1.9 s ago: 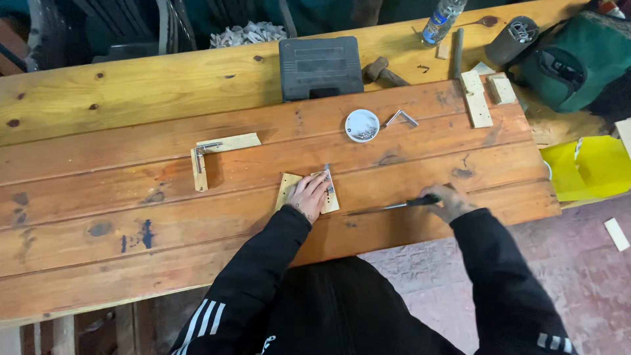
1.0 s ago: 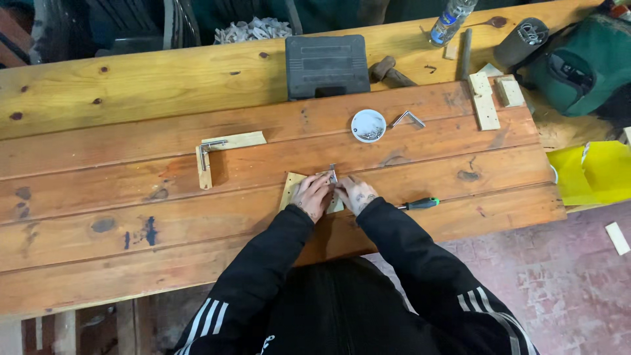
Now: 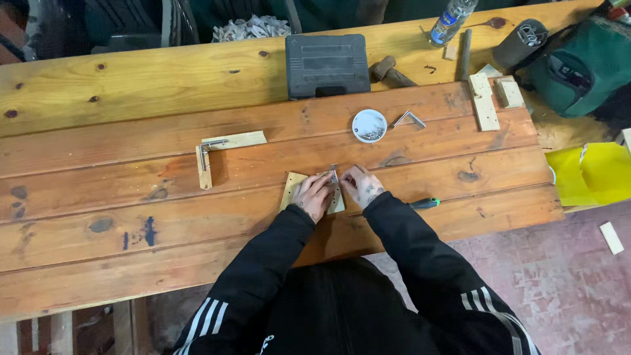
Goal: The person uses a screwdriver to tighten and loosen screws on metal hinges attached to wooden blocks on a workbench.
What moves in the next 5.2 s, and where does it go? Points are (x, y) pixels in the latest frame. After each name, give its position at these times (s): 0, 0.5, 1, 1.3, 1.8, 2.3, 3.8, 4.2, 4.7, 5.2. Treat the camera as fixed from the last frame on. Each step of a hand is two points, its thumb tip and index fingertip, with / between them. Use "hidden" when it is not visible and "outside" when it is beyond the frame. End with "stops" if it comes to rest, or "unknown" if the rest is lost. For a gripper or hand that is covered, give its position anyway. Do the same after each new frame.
short pale drilled wooden block: (336, 200) (337, 202) (337, 202) (336, 202) (336, 198) (334, 193) (333, 192) (331, 192) (329, 192) (304, 191)
metal L-shaped bracket: (334, 177) (332, 174) (332, 174) (332, 173) (337, 177) (335, 175) (399, 120) (400, 122) (407, 121) (407, 121)
left hand: (333, 192)/(333, 188) (334, 193)/(335, 188) (334, 192)/(334, 188) (334, 193)/(335, 186) (332, 192)/(334, 186) (335, 195)/(335, 183) (335, 195)/(336, 185) (332, 195)/(332, 183) (293, 190)/(284, 185) (276, 203)/(275, 193)
right hand: (341, 182)/(344, 179) (329, 181)/(337, 175) (335, 178)/(333, 178) (335, 178)/(332, 179) (359, 159)/(362, 157) (363, 135)/(361, 131) (398, 137)/(399, 112) (403, 123)/(401, 122) (336, 213)/(330, 174) (305, 216)/(306, 186)

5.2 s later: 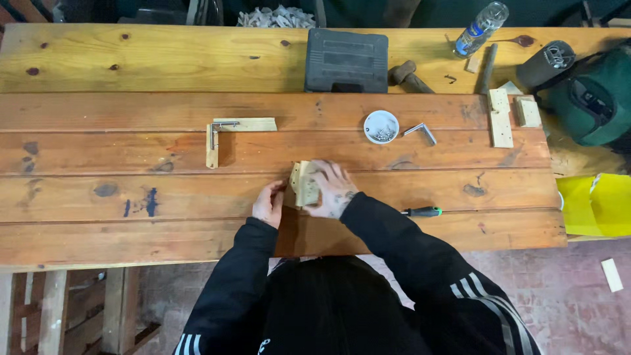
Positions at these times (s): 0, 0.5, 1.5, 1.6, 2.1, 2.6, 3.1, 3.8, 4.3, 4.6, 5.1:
short tan wooden block: (295, 184) (292, 190) (410, 154) (445, 134) (473, 114) stops
short pale drilled wooden block: (310, 183) (299, 187) (414, 151) (449, 132) (476, 112) stops
short chipped wooden block: (212, 148) (212, 148) (212, 148) (212, 148) (212, 148) (212, 148) (212, 145) (306, 176) (309, 172) stops
long pale wooden block: (246, 124) (246, 124) (246, 124) (246, 124) (246, 124) (246, 124) (247, 125) (303, 147) (299, 147) (295, 145) (294, 144)
metal L-shaped bracket: (216, 126) (216, 126) (216, 126) (216, 126) (216, 126) (216, 126) (217, 127) (293, 162) (294, 161) (295, 164) (296, 166)
left hand: (281, 192)/(281, 182) (289, 195)/(284, 184) (379, 188)/(372, 176) (379, 188)/(374, 178) (364, 188)/(361, 183) (237, 169)/(233, 161) (220, 156)/(205, 145) (301, 191)/(298, 189) (310, 199)/(312, 186) (311, 199)/(313, 182) (310, 198)/(312, 181)
right hand: (307, 208)/(313, 179) (298, 214)/(304, 188) (411, 179)/(420, 165) (437, 162)/(448, 149) (463, 124)/(479, 122) (431, 116)/(428, 112) (268, 131)/(271, 121) (303, 135)/(307, 128) (297, 143)/(297, 134) (326, 139)/(323, 121) (415, 221)/(417, 206)

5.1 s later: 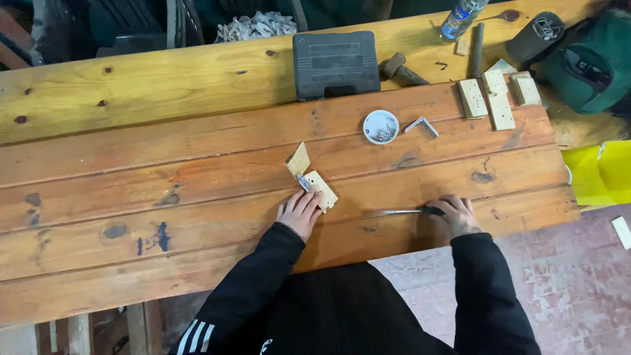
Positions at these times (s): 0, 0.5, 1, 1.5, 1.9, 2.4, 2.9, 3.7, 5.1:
green and black screwdriver: (416, 211) (373, 180) (333, 185) (315, 184) (319, 181) (309, 178) (317, 172) (346, 163) (326, 163)
left hand: (321, 211)/(321, 193) (320, 209)/(321, 193) (319, 209)/(320, 196) (319, 209)/(320, 196) (318, 209)/(321, 196) (319, 209)/(320, 195) (319, 210)/(320, 195) (315, 210)/(314, 195) (311, 202)/(311, 187)
right hand: (428, 217)/(429, 202) (377, 174)/(383, 162) (329, 181)/(337, 168) (314, 183)/(307, 164) (311, 177)/(317, 160) (304, 179)/(307, 162) (320, 171)/(316, 150) (330, 163)/(331, 155) (323, 156)/(332, 141)

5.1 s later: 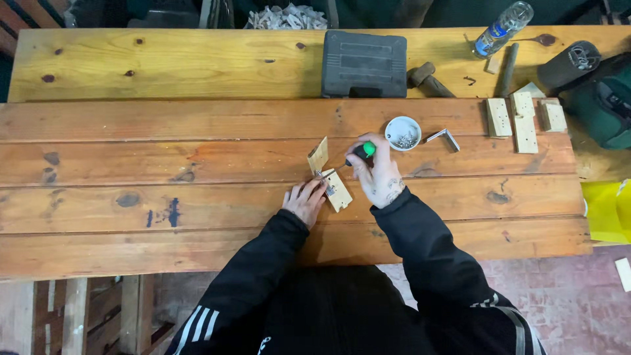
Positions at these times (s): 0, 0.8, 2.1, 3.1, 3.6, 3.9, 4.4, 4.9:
green and black screwdriver: (353, 160) (343, 160) (326, 149) (330, 152) (332, 153) (346, 160) (403, 188) (415, 152)
right hand: (349, 153)/(360, 139) (344, 155)/(351, 139) (340, 148)/(334, 134) (350, 150)/(344, 132) (347, 152)/(340, 134) (363, 166)/(361, 157) (411, 200)/(420, 193) (328, 189)/(333, 179)

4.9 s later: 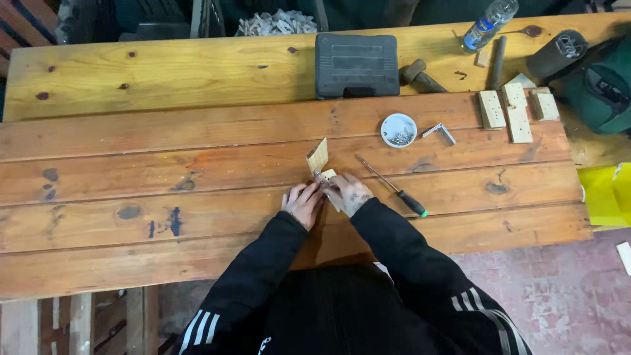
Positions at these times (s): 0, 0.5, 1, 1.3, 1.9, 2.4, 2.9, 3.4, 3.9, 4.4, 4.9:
long pale wooden block: (317, 157) (317, 157) (318, 157) (317, 158) (316, 159) (317, 162) (326, 155) (354, 188) (311, 206) (301, 220) (303, 218)
metal L-shaped bracket: (319, 177) (320, 179) (319, 177) (319, 180) (321, 182) (318, 183) (316, 181) (320, 183) (280, 184) (302, 192) (303, 188)
left hand: (323, 199)/(324, 187) (316, 205)/(324, 189) (315, 205)/(323, 193) (313, 206)/(325, 191) (317, 203)/(325, 187) (316, 200)/(321, 188) (308, 193)/(314, 184) (322, 194)/(313, 187) (284, 187)/(277, 188) (295, 191)/(289, 185) (301, 206)/(306, 199)
right hand: (327, 190)/(331, 180) (340, 180)/(333, 181) (322, 187)/(325, 183) (327, 185)/(325, 182) (392, 133)/(394, 129) (317, 176)/(322, 156) (320, 175)/(323, 162) (323, 189)/(322, 196) (314, 236)/(314, 231) (312, 232)/(313, 220) (319, 231)/(316, 222)

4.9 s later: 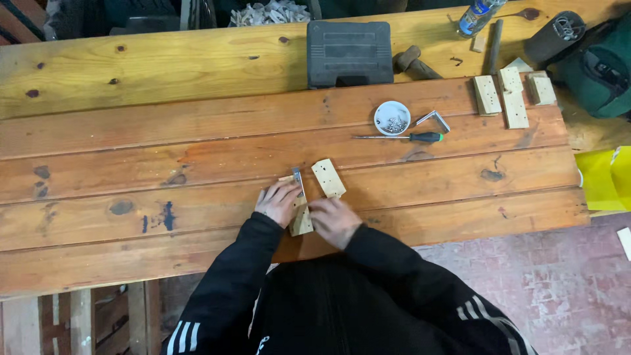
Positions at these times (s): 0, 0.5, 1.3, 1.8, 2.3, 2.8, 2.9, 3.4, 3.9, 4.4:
green and black screwdriver: (402, 137) (403, 147) (343, 183) (259, 197) (250, 198) (226, 190) (231, 184) (189, 187) (219, 175) (217, 171)
right hand: (315, 222)/(311, 213) (415, 159)/(420, 142) (378, 173)/(383, 158) (328, 180)/(333, 174) (315, 181)/(319, 174) (297, 187)/(306, 181) (298, 182)/(306, 170) (287, 188)/(285, 165) (301, 172)/(306, 152) (293, 186)/(303, 161)

